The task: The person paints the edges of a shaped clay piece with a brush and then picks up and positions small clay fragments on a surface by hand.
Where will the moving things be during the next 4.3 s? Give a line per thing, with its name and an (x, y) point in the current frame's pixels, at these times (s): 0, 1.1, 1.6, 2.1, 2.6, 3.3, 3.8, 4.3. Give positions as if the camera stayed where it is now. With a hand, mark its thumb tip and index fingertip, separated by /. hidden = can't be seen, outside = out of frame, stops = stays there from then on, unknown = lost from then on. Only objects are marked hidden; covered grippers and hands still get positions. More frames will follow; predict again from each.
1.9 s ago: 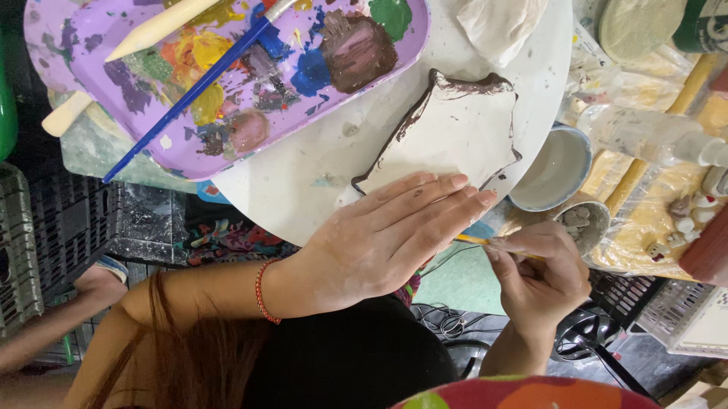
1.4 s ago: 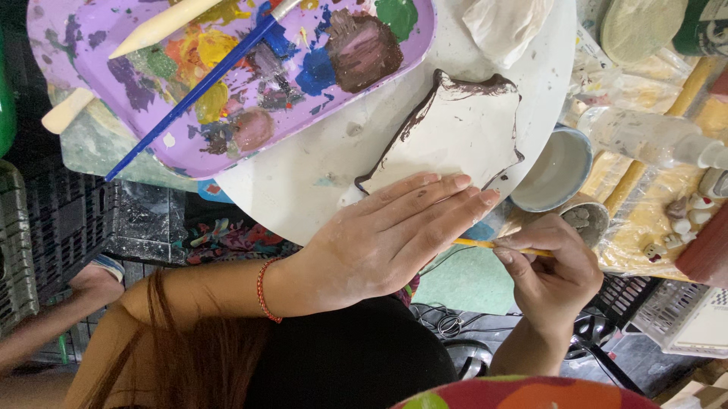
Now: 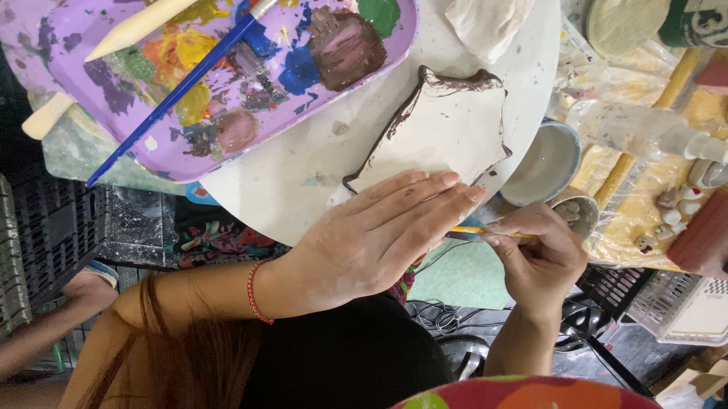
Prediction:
white clay dish with brown edges: (436, 149) (440, 151) (443, 153) (437, 151) (437, 160) (448, 171) (440, 177) (419, 200)
thin yellow paintbrush: (487, 231) (493, 240) (491, 235) (507, 237) (523, 240) (563, 223) (577, 193) (517, 274)
left hand: (445, 238)/(471, 187) (442, 237)/(474, 192) (440, 237)/(478, 192) (437, 236)/(472, 192) (433, 262)/(481, 178) (440, 258)/(486, 161) (439, 273)/(489, 183) (379, 287)/(464, 224)
right hand: (488, 229)/(502, 223) (496, 236)/(510, 230) (486, 235)/(498, 229) (514, 237)/(523, 236) (533, 242)/(538, 244) (575, 255)/(537, 241) (508, 199)/(518, 179) (437, 250)/(481, 231)

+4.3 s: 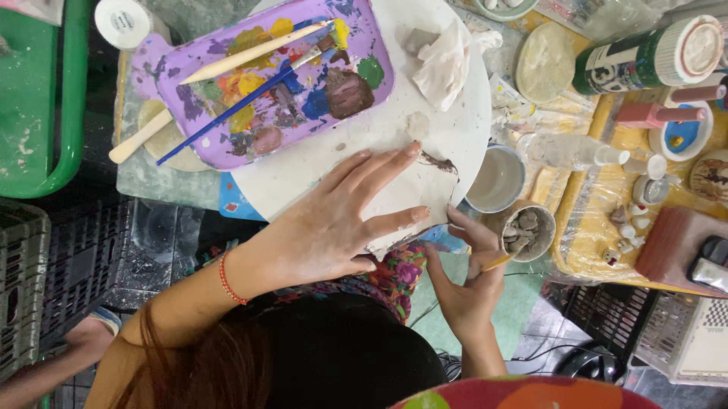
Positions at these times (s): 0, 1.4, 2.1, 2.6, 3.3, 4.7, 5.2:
white clay dish with brown edges: (404, 202) (389, 209) (381, 207) (351, 206) (351, 206) (351, 206) (376, 202)
thin yellow paintbrush: (496, 264) (538, 149) (521, 156) (497, 165) (396, 248) (496, 224) (490, 200)
left hand: (375, 279)/(434, 210) (346, 217)/(354, 149) (345, 206)/(346, 156) (214, 132)/(300, 99) (240, 134)/(326, 80) (254, 183)/(334, 99) (369, 230)/(371, 156)
right hand: (427, 250)/(461, 229) (465, 191)/(504, 203) (451, 187)/(485, 201) (487, 178)/(465, 167) (414, 253)/(414, 240) (500, 235)/(501, 224) (494, 210)/(498, 208)

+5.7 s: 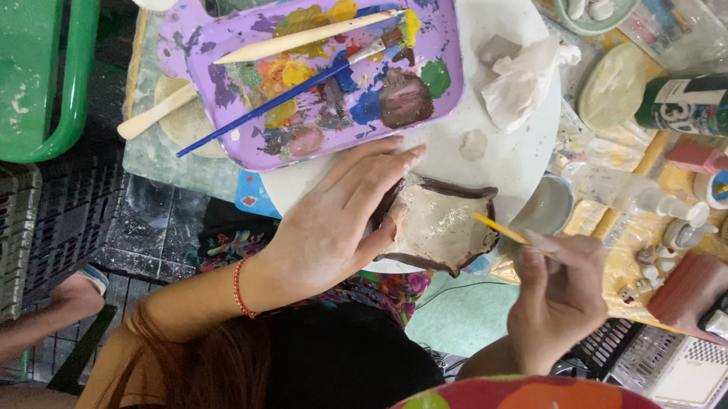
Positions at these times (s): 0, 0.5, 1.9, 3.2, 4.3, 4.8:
white clay dish with brown edges: (440, 224) (427, 222) (425, 222) (427, 224) stops
thin yellow paintbrush: (515, 236) (464, 215) (454, 228) (454, 221) (467, 224) (540, 286)
left hand: (404, 216)/(412, 152) (406, 228)/(405, 153) (399, 219)/(409, 149) (404, 222)/(411, 148) (404, 223)/(414, 150) (367, 198)/(387, 157)
right hand: (524, 243)/(533, 237) (473, 224)/(486, 217) (460, 243)/(467, 237) (463, 240)/(473, 237) (477, 235)/(488, 233) (499, 286)/(512, 264)

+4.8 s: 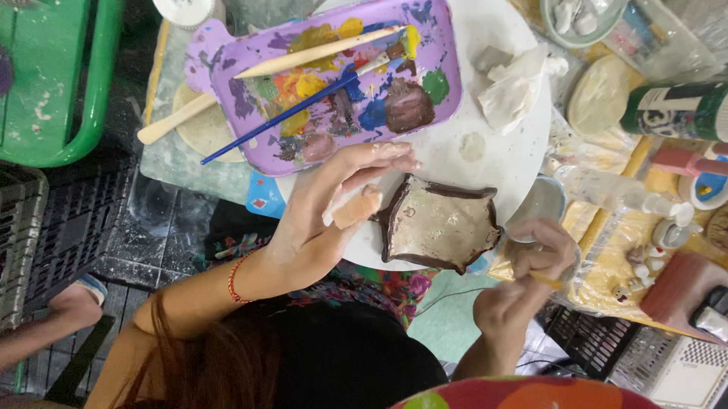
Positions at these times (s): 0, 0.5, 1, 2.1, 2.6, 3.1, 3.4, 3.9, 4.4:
white clay dish with brown edges: (440, 224) (438, 238) (475, 235) (538, 222) (531, 231) (522, 237) stops
thin yellow paintbrush: (545, 279) (506, 290) (566, 320) (593, 300) (583, 303) (580, 305) (567, 296) (572, 299) (582, 304)
left hand: (379, 197)/(397, 157) (374, 189)/(389, 156) (447, 243)/(469, 182) (485, 249)/(554, 213) (492, 260)/(554, 211) (522, 271)/(535, 234) (520, 274)/(541, 237) (523, 275)/(538, 237) (526, 277)/(539, 237)
right hand: (506, 280)/(517, 259) (417, 270)/(492, 247) (431, 271)/(543, 232) (618, 331)/(618, 318) (601, 323)/(610, 317) (591, 321)/(617, 316) (578, 306)/(610, 310) (588, 307)/(626, 314) (600, 314)/(641, 323)

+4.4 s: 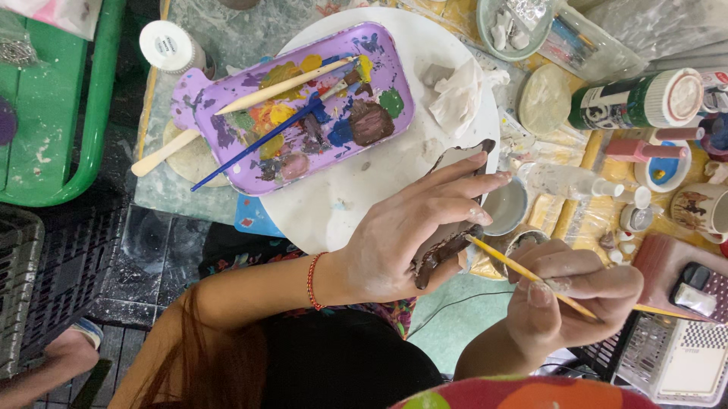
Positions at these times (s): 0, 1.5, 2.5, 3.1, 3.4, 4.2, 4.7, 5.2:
thin yellow paintbrush: (531, 276) (542, 271) (547, 271) (563, 277) (544, 276) (548, 285) (540, 286) (539, 282)
right hand: (545, 282)/(582, 286) (550, 274)/(598, 277) (561, 270)/(593, 267) (576, 274)/(618, 273) (556, 277)/(599, 279) (569, 285)/(608, 290) (557, 284)/(594, 285) (561, 286)/(595, 289)

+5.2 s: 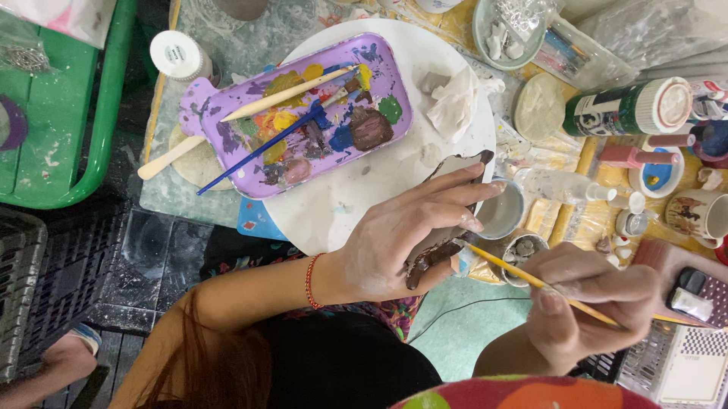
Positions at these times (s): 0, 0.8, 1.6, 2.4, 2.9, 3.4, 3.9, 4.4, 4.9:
white clay dish with brown edges: (445, 218) (405, 235) (404, 234) (415, 231) (433, 240) (552, 293) (623, 320) (628, 280) (638, 266)
thin yellow paintbrush: (537, 283) (504, 298) (422, 295) (521, 294) (511, 243) (612, 320) (664, 387) hidden hidden
left hand: (467, 257)/(463, 223) (387, 275)/(416, 239) (374, 279)/(410, 240) (403, 237)/(419, 201) (424, 234)/(445, 200) (518, 261)/(521, 246) (606, 275)/(596, 275) (616, 231)/(607, 235) (633, 216)/(609, 214)
right hand: (558, 286)/(592, 289) (509, 304)/(525, 297) (424, 305)/(435, 322) (524, 326)/(537, 319) (469, 255)/(498, 270) (576, 318)/(594, 347) (616, 349)/(634, 380) (599, 302)/(615, 331) (607, 287)/(643, 298)

